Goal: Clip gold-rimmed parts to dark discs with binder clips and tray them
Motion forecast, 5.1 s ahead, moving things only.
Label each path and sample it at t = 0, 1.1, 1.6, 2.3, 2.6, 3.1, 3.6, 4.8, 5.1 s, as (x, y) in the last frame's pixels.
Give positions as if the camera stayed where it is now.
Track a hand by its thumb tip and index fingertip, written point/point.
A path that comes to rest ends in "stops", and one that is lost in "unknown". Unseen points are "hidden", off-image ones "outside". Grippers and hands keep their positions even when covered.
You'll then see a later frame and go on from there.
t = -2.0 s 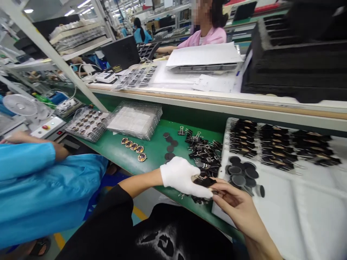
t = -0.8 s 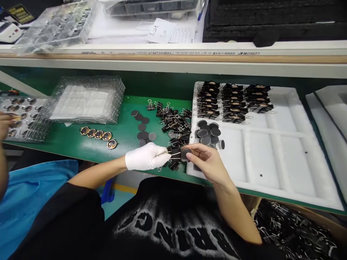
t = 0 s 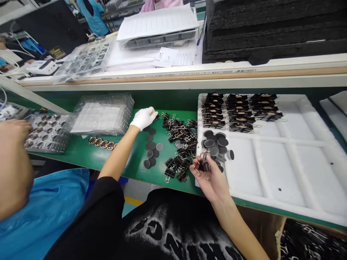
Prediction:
gold-rimmed part with dark discs: (205, 162) (201, 170) (203, 176) (237, 184) (299, 113) (269, 117) (272, 121) stops
black binder clip: (158, 117) (183, 166) (187, 178) (223, 181) hidden hidden hidden hidden hidden
left hand: (156, 113)/(153, 116) (176, 168)/(167, 170) (181, 181)/(169, 181) (198, 160)/(190, 184) (192, 165)/(188, 176) (178, 151)/(180, 161) (178, 108)/(174, 110) (133, 144)/(128, 141) (129, 157)/(121, 154)
right hand: (207, 154)/(204, 156) (196, 171)/(192, 169) (196, 182)/(191, 181) (228, 188)/(228, 176) (293, 117)/(292, 119) (268, 119)/(276, 115) (219, 152)/(217, 143) unknown

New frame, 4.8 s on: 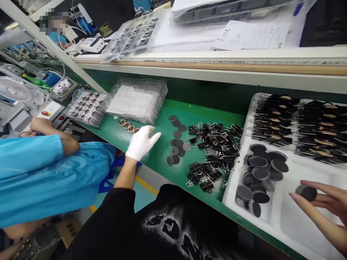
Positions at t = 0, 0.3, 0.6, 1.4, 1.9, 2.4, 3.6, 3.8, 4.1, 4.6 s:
gold-rimmed watch case: (149, 144) (149, 145) (157, 149) (216, 177) (231, 183) (217, 187) (264, 186) (268, 183) (262, 181) (255, 181)
dark round disc: hidden (260, 193) (212, 178) (217, 175) (233, 183) (220, 188) (267, 188) (271, 185) (265, 183) (257, 180)
left hand: (161, 136)/(156, 131) (153, 146)/(146, 141) (158, 144)/(160, 142) (218, 177)/(220, 154) (205, 139)/(191, 135) (212, 163)/(195, 163) (224, 180)/(207, 182) (224, 184)/(207, 186) (233, 186)/(213, 189) (231, 180)/(214, 184)

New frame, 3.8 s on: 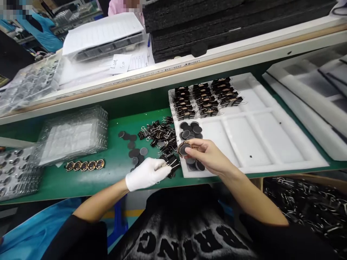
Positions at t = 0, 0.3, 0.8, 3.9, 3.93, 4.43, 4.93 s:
gold-rimmed watch case: (184, 149) (182, 150) (179, 150) (176, 154) (176, 154) (177, 154) (199, 168)
left hand: (170, 167)/(162, 176) (172, 164)/(164, 176) (170, 161)/(167, 171) (170, 126)/(162, 146) (171, 126)/(162, 146) (177, 128)/(170, 148) (191, 137)/(190, 151)
right hand: (184, 151)/(181, 151) (183, 149)/(180, 148) (181, 150)/(180, 149) (171, 156)/(170, 152) (170, 157)/(170, 153) (182, 168)/(176, 145) (197, 176)/(187, 178)

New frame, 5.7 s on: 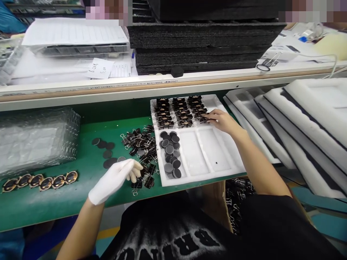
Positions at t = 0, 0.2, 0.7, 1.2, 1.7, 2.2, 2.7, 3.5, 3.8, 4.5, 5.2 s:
gold-rimmed watch case: (207, 117) (202, 119) (203, 123) stops
gold-rimmed watch case: (10, 186) (10, 186) (10, 186) hidden hidden hidden (151, 172) (157, 175) (151, 177) (146, 180) (152, 159)
gold-rimmed watch case: (71, 177) (71, 177) (71, 177) (71, 177) (87, 192) (88, 189) stops
gold-rimmed watch case: (47, 183) (47, 183) (47, 183) (47, 183) (93, 174) (94, 166) (81, 168) stops
gold-rimmed watch case: (36, 181) (36, 181) (36, 181) (36, 181) (79, 171) (74, 170) (69, 169) stops
dark round disc: hidden hidden hidden hidden hidden (178, 164) (159, 170) (159, 175) (153, 178) (148, 180) (153, 159)
black binder clip: hidden hidden hidden hidden hidden hidden hidden hidden hidden (139, 174) (146, 167)
left hand: (134, 162)/(141, 170) (134, 163)/(140, 170) (44, 178)/(42, 172) (9, 188)/(11, 181) (71, 173)/(64, 167) (98, 170)/(91, 166) (157, 175)/(150, 168) (139, 156)/(130, 156) (133, 153)/(129, 163) (139, 178)/(124, 184) (145, 172)/(135, 184)
right hand: (209, 119)/(202, 116) (205, 120)/(200, 117) (190, 157)/(186, 150) (181, 169)/(176, 157) (178, 166)/(173, 157) (177, 165)/(175, 163) (162, 174)/(160, 170) (158, 173)/(159, 170) (152, 176)/(152, 173) (149, 177)/(148, 174) (153, 158)/(155, 156)

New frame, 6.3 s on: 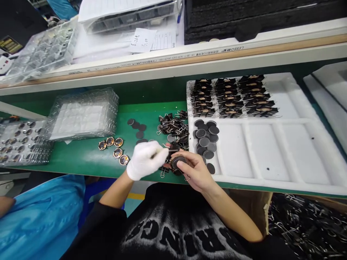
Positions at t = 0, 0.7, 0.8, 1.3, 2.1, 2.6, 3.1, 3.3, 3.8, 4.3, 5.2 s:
gold-rimmed watch case: (178, 163) (193, 164) (195, 160) (196, 164) (290, 106) (286, 74) (283, 74) (276, 80) stops
gold-rimmed watch case: (124, 160) (124, 160) (124, 160) (124, 160) (124, 160) (124, 160) (124, 160) (124, 161) (124, 161) (124, 162) (154, 165)
dark round disc: (178, 163) (193, 165) (196, 160) hidden hidden hidden hidden hidden hidden hidden hidden
dark round disc: hidden hidden hidden hidden hidden hidden hidden hidden (209, 156) (209, 156) (154, 164)
black binder clip: hidden (177, 158) (177, 160) (183, 166) hidden hidden hidden hidden hidden hidden hidden
left hand: (161, 148)/(153, 157) (170, 162)/(159, 166) (169, 162)/(158, 167) (175, 166)/(163, 170) (164, 155)/(170, 164) (163, 155)/(170, 164) (162, 154)/(168, 160) (125, 143)/(126, 138) (145, 164)/(140, 157) (125, 165)/(121, 156) (158, 173)/(154, 154)
right hand: (176, 164)/(172, 158) (188, 167)/(183, 160) (191, 164)/(186, 157) (188, 170)/(184, 164) (293, 108)/(291, 107) (299, 54)/(291, 63) (284, 71)/(302, 73) (248, 131)/(245, 119) (214, 162)/(212, 151) (213, 162)/(208, 150) (152, 164)/(150, 161)

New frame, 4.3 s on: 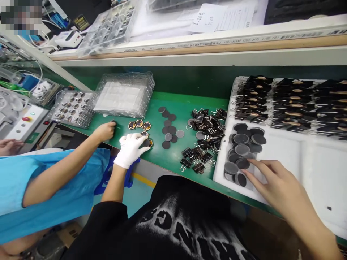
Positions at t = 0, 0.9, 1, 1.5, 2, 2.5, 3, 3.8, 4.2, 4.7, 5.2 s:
gold-rimmed watch case: (148, 144) (181, 153) (185, 155) (193, 155) (195, 157) (197, 161) (195, 156) (200, 148) (207, 147) (200, 154) (208, 156)
dark round disc: (243, 164) (181, 154) (185, 155) (193, 155) (195, 157) (197, 162) hidden hidden hidden hidden hidden
dark round disc: hidden hidden hidden hidden hidden hidden hidden hidden (188, 124) (200, 153) (208, 155)
left hand: (149, 147)/(146, 138) (183, 163)/(182, 144) (187, 164)/(185, 141) (187, 152)/(191, 148) (195, 172)/(195, 148) (197, 170)/(198, 149) (194, 146)/(191, 144) (188, 132)/(183, 124) (188, 127)/(186, 127) (199, 151)/(204, 140) (171, 138)/(168, 135)
right hand: (247, 172)/(244, 157) (181, 152)/(176, 149) (188, 151)/(181, 150) (187, 160)/(187, 145) (191, 165)/(193, 146) (194, 170)/(192, 149) (191, 164)/(191, 148) (196, 151)/(197, 146) (203, 151)/(202, 144) (197, 160)/(192, 149) (205, 154)/(203, 149)

